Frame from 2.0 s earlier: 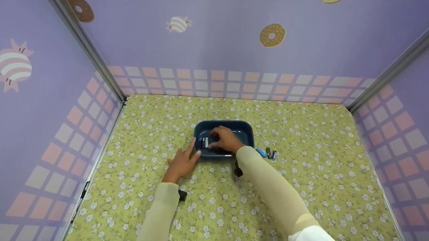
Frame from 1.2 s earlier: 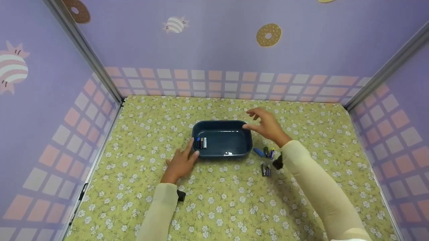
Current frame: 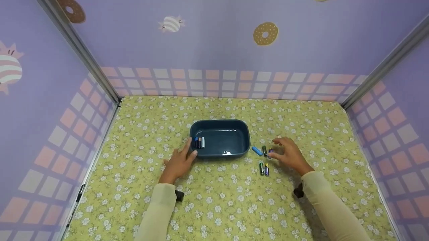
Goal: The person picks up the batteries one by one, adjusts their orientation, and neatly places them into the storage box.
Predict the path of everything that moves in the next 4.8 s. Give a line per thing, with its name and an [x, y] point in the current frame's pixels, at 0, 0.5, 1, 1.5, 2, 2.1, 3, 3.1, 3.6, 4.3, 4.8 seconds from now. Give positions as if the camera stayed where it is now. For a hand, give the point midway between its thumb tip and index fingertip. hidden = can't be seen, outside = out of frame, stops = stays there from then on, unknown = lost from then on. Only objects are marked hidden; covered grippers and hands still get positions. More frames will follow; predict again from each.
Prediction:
blue battery with yellow tip: [270, 153] [270, 153] [270, 153] [271, 152] [271, 152] [271, 152] [267, 147] [266, 147] [259, 137] [241, 126] [227, 124]
right hand: [268, 145] [267, 149] [266, 150] [266, 151] [266, 151] [266, 151] [262, 145] [262, 144] [255, 135] [237, 125] [224, 124]

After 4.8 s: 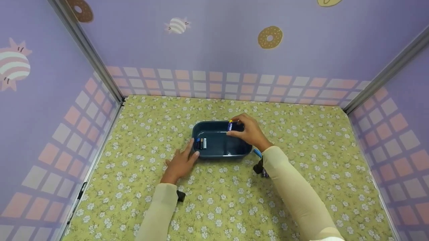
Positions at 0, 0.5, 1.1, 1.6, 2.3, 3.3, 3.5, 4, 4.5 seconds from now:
blue battery with yellow tip: [230, 126] [218, 128] [209, 134] [207, 138] [208, 142] stops
right hand: [226, 125] [215, 127] [206, 133] [204, 137] [204, 141] [205, 141] [205, 141] [206, 140] [216, 128]

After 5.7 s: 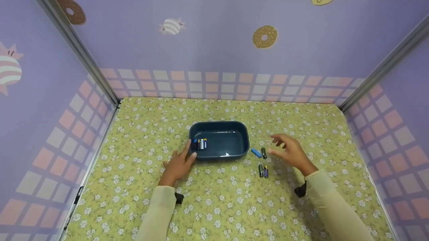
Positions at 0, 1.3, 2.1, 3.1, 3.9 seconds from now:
blue battery with yellow tip: [266, 171] [266, 171] [266, 171] [265, 164] [255, 146]
right hand: [266, 141] [261, 169] [262, 170] [261, 162] [252, 144]

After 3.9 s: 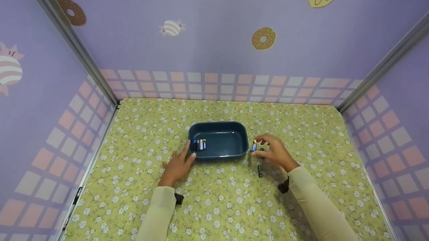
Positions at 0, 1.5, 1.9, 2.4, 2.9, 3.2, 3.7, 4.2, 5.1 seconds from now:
blue battery with yellow tip: [254, 146] [226, 127] [218, 128] [211, 135] [207, 139] [207, 142] stops
right hand: [251, 144] [222, 127] [214, 128] [207, 133] [204, 138] [204, 140] [204, 142] [204, 143] [211, 133]

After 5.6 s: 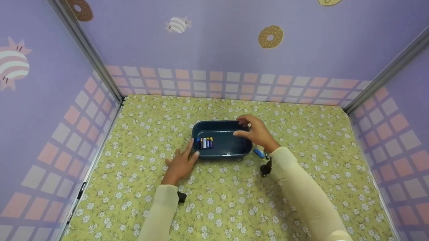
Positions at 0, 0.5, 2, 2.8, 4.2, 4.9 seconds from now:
dark green battery: [267, 153] [267, 153] [267, 153] [267, 152] [263, 146] [253, 136]
right hand: [232, 124] [259, 125] [265, 149] [263, 151] [260, 145] [249, 134]

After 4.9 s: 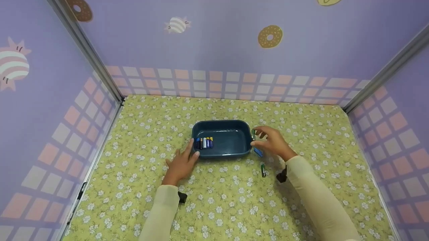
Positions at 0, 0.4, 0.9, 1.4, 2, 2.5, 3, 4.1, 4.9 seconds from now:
dark green battery: [253, 135] [242, 130] [228, 125] [219, 130] [214, 138] [214, 140] stops
right hand: [249, 134] [238, 128] [224, 124] [215, 130] [211, 138] stops

